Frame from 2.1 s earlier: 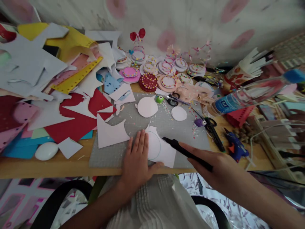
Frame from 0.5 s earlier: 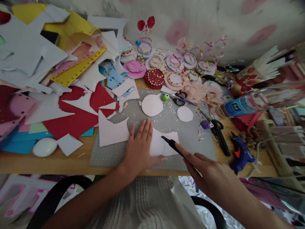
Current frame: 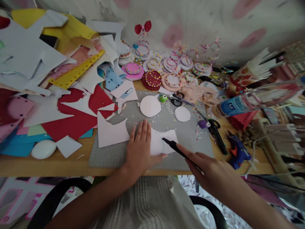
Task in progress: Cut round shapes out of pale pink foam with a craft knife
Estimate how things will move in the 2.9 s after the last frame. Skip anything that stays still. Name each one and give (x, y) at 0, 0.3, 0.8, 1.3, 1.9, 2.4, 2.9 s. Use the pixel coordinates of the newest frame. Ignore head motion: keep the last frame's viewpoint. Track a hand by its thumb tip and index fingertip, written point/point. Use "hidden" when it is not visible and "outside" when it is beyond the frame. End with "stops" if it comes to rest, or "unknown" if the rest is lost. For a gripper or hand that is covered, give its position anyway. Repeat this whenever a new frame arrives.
black craft knife: (181, 153) (183, 147) (185, 137) (187, 141) (192, 152) (195, 162) (198, 143)
squarish pale pink foam offcut: (170, 140) (168, 126) (169, 125) (169, 126) (170, 127) stops
left hand: (167, 154)/(150, 124) (166, 154)/(151, 129) (163, 151)/(156, 126) unknown

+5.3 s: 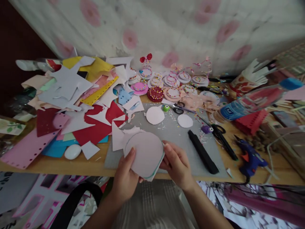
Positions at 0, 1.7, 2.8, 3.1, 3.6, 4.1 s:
black craft knife: (203, 153) (203, 153) (199, 145) (196, 145) (188, 145) (192, 151)
large pale pink foam circle: (144, 154) (126, 161) (151, 146) (158, 147) (161, 147) (158, 147)
left hand: (134, 146)/(140, 142) (124, 159)/(124, 149) (146, 142)/(144, 136) (156, 151)/(156, 148) (164, 161)/(162, 141) (157, 153)/(162, 137)
right hand: (164, 144)/(167, 161) (135, 128)/(136, 131) (196, 150)/(192, 148) (194, 151)/(193, 155) (185, 153)/(183, 147) (186, 161)/(188, 144)

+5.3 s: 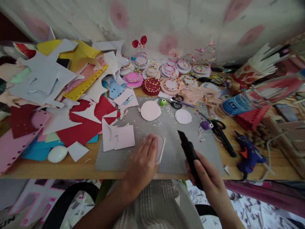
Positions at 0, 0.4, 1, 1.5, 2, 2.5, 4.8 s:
black craft knife: (190, 159) (188, 155) (179, 147) (177, 145) (178, 144) (178, 147) (186, 145)
large pale pink foam circle: (159, 149) (159, 145) (161, 144) (162, 144) (162, 144) (162, 144) (82, 210)
left hand: (154, 153)/(158, 137) (163, 156)/(158, 135) (164, 154)/(159, 133) (163, 154)/(158, 132) (164, 153)/(158, 132) (164, 153)/(158, 132) outside/(67, 184)
right hand: (192, 161)/(185, 150) (188, 164)/(187, 143) (185, 155)/(174, 138) (185, 153)/(173, 137) (191, 156)/(175, 137) (190, 159)/(176, 141) (87, 171)/(111, 186)

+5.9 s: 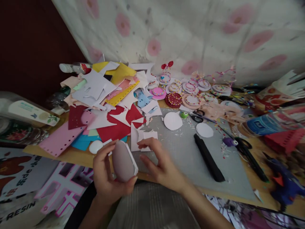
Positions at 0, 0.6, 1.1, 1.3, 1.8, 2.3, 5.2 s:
black craft knife: (209, 158) (209, 158) (209, 158) (209, 158) (209, 158) (209, 158) (224, 159)
large pale pink foam circle: (124, 162) (177, 170) (177, 169) (180, 173) (172, 168) (125, 162) (170, 160)
thin pale pink foam scrap: hidden hidden hidden hidden (199, 191) hidden (135, 167)
left hand: (135, 173)/(115, 146) (190, 189)/(176, 143) (181, 186)/(180, 141) (188, 191)/(183, 143) (176, 189)/(176, 146) (135, 171)/(137, 147) (175, 152)/(168, 146)
right hand: (144, 157)/(141, 149) (191, 171)/(188, 188) (189, 169)/(192, 185) (192, 170)/(190, 189) (199, 167)/(201, 190) (160, 151)/(157, 136) (227, 160)/(217, 161)

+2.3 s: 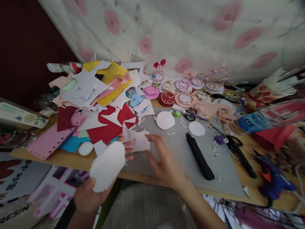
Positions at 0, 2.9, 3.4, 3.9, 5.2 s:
black craft knife: (200, 156) (213, 157) (214, 157) (214, 158) (197, 165)
large pale pink foam circle: (108, 166) (159, 161) (162, 165) (165, 170) (168, 169)
left hand: (117, 175)/(122, 149) (163, 153)/(158, 147) unknown
right hand: (148, 152)/(145, 137) (215, 159)/(207, 160) (216, 161)/(209, 157) (215, 161)/(209, 158) (198, 175)/(197, 157)

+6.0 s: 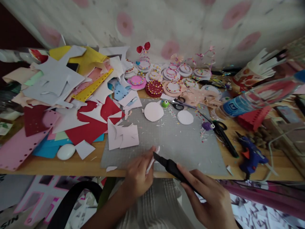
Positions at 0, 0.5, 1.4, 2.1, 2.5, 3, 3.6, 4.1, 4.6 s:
black craft knife: (177, 173) (175, 174) hidden (182, 143) (180, 140) (172, 150) (172, 150) (172, 150) (189, 150)
large pale pink foam circle: (152, 160) (153, 160) (158, 155) (167, 165) (153, 165) (160, 189) (112, 175) (101, 166) (154, 152)
left hand: (150, 161)/(157, 148) (150, 161)/(158, 148) (163, 174)/(157, 140) (168, 184)/(158, 141) (151, 162)/(151, 157) (153, 180)/(154, 180) (109, 163)/(113, 170) (96, 163)/(94, 160) (155, 153)/(156, 152)

